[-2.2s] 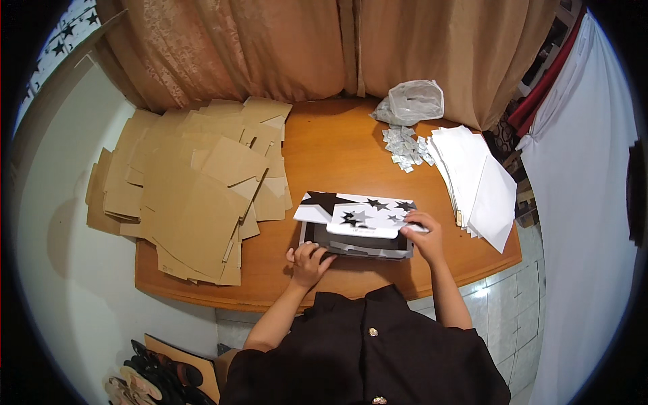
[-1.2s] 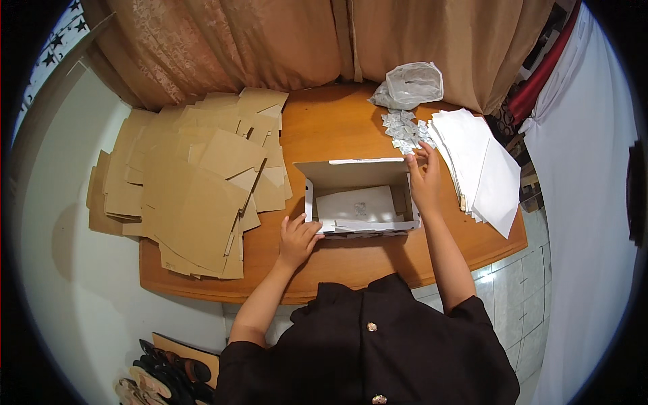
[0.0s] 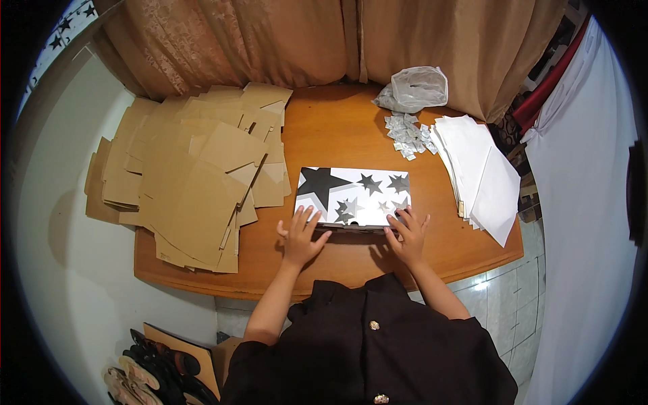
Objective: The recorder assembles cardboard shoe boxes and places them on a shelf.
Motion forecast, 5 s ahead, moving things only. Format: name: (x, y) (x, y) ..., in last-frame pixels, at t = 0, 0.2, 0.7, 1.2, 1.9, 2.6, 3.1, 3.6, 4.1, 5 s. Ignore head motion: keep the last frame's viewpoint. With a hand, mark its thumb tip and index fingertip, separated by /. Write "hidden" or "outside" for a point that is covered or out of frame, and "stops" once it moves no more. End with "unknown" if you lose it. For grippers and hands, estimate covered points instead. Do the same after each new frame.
white shoe box with black stars: (353, 197) (354, 198) (353, 196) (354, 196) (354, 195) (351, 195) (343, 209) (344, 254) outside hidden
left hand: (328, 233)/(319, 214) (316, 232)/(312, 216) (320, 228)/(318, 218) (346, 231)/(347, 227) (347, 228)/(347, 226) (342, 225)/(341, 222) (343, 251)/(321, 233) (341, 306)/(312, 279) outside unknown
right hand: (387, 231)/(389, 220) (374, 234)/(375, 223) (373, 228)/(369, 222) (360, 231)/(361, 226) (364, 230)/(361, 224) (385, 175)/(391, 166) (389, 226)/(385, 222) (389, 308)/(396, 262) outside unknown

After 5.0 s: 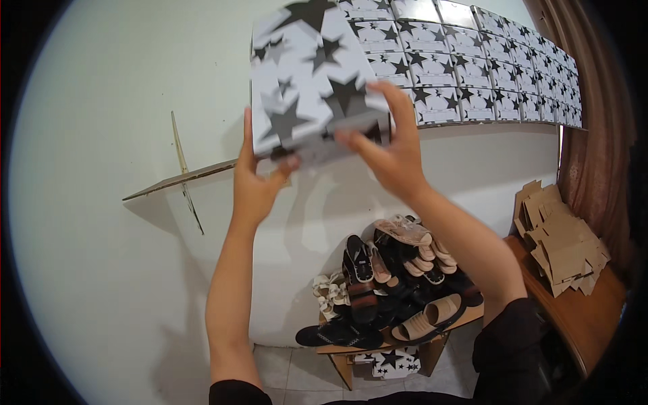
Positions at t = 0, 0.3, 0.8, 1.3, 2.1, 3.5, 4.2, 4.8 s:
white shoe box with black stars: (316, 86) (293, 57) (299, 22) (302, 27) (302, 27) hidden hidden hidden
left hand: (297, 169)/(248, 121) (275, 103)/(244, 77) (285, 37)/(259, 18) (300, 40)/(268, 29) (302, 60)/(283, 49) (467, 317)/(470, 312) (547, 301)/(550, 289) (543, 276)/(536, 274)
right hand: (343, 146)/(369, 95) (309, 35)/(324, 10) (329, 11)/outside (317, 47)/(317, 25) (291, 58)/(297, 36) (532, 326)/(538, 320) (567, 310)/(569, 305) (559, 297)/(568, 279)

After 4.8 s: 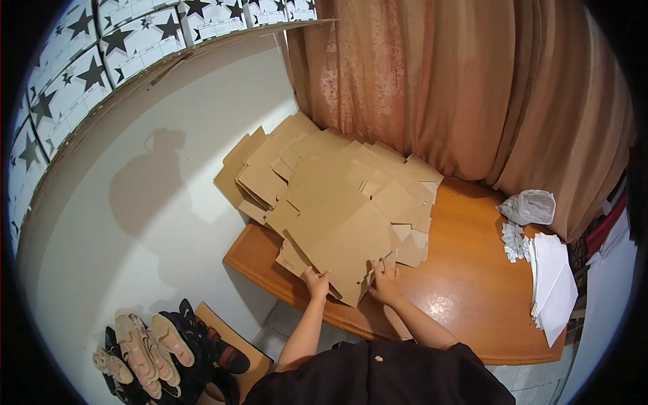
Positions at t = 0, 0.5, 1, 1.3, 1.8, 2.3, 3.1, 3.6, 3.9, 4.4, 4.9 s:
brown cardboard shoe box: (332, 228) (364, 234) (457, 267) (483, 286) (504, 306) (482, 314) (460, 307) (455, 307) stops
left hand: (326, 271)/(314, 268) (334, 262)/(334, 258) (417, 261)/(409, 239) (458, 297)/(446, 265) (429, 284)/(426, 282) (422, 277)/(422, 272) (402, 289)/(410, 295) (409, 271)/(416, 276) (403, 268)/(401, 260) (411, 255)/(417, 268) (411, 273)/(416, 282)
right hand: (370, 291)/(373, 261) (401, 279)/(416, 254) (461, 288)/(461, 273) (490, 291)/(488, 284) (535, 304)/(546, 286) (514, 309)/(500, 308) (502, 297)/(490, 298) (492, 306)/(483, 300) (493, 302)/(483, 299) (505, 289)/(492, 287) (492, 294)/(487, 297)

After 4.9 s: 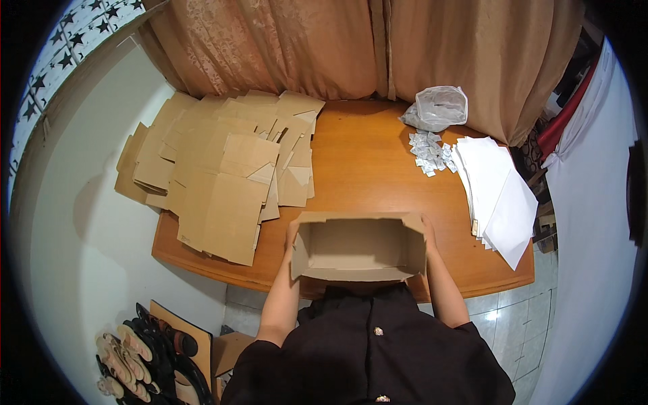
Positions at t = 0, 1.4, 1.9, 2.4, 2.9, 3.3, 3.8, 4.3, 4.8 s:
brown cardboard shoe box: (358, 247) (361, 231) (352, 240) (346, 231) (356, 231) stops
left hand: (301, 214)/(314, 221) (346, 248)/(344, 217) (341, 257)/(338, 237) (288, 225)/(273, 208) (327, 234)/(304, 206) (312, 237)/(309, 220) (325, 240)/(324, 226) (322, 240)/(326, 230) (293, 228)/(296, 228)
right hand: (413, 217)/(410, 220) (432, 232)/(427, 215) (397, 230)/(395, 218) (390, 224)/(395, 200) (397, 231)/(400, 215) (392, 255)/(398, 242) (390, 241)/(390, 226) (384, 247)/(385, 237) (409, 220)/(413, 210)

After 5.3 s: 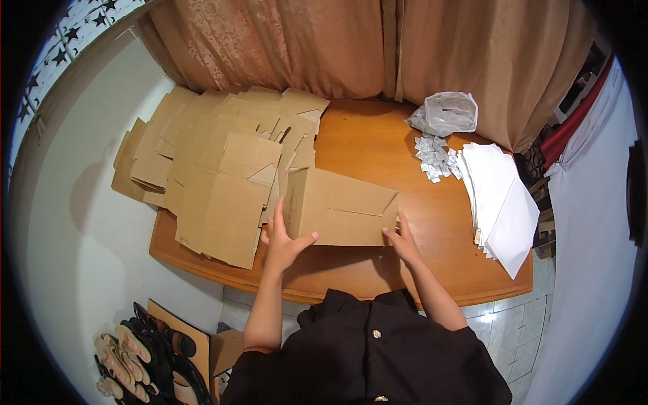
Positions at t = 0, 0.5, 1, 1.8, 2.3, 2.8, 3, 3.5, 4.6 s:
brown cardboard shoe box: (341, 210) (379, 220) (382, 226) (381, 222) (372, 220) (369, 219) (365, 218) (366, 219) (370, 211)
left hand: (314, 237)/(281, 199) (392, 274)/(387, 248) (355, 260)/(347, 231) (373, 181)/(376, 175) (325, 214)/(321, 196) (313, 233)/(307, 216) (323, 258)/(320, 239) (319, 258)/(322, 246) (333, 255)/(334, 243)
right hand: (387, 226)/(394, 213) (421, 215)/(422, 197) (434, 229)/(426, 223) (420, 236)/(439, 213) (418, 237)/(424, 216) (349, 251)/(336, 247) (345, 253)/(332, 247) (425, 207)/(428, 192) (425, 177)/(423, 176)

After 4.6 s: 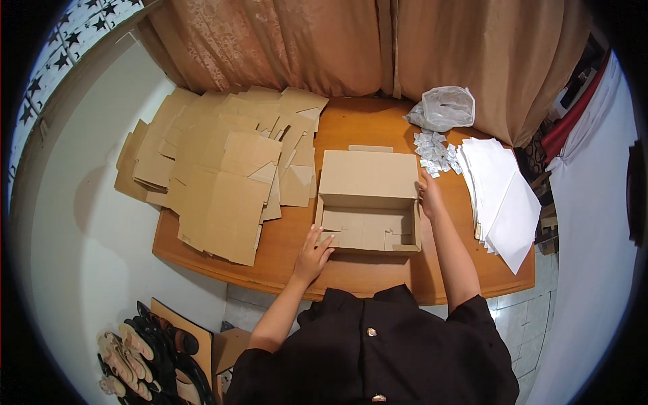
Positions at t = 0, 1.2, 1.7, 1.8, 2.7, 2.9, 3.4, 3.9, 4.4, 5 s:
brown cardboard shoe box: (369, 206) (367, 214) (403, 219) (408, 220) (433, 211) stops
white paper sheet: (511, 220) (511, 220) (509, 216) (510, 217) (493, 227) (460, 227) (416, 240) (415, 242) (416, 250) (425, 242)
left hand: (333, 251)/(334, 238) (328, 193)/(327, 175) (375, 168)/(362, 171) (380, 169)/(367, 171) (454, 215)/(442, 202) (424, 235)/(416, 236) (380, 259)/(374, 264) (422, 270)/(431, 255) (426, 254)/(429, 247) (403, 287)/(411, 269)
right hand: (424, 172)/(423, 171) (438, 207)/(449, 185) (488, 254)/(499, 242) (489, 255)/(499, 245) (454, 255)/(458, 251) (420, 283)/(421, 278) (432, 271)/(433, 256) (434, 269)/(437, 254) (462, 219)/(463, 212) (452, 179)/(454, 174)

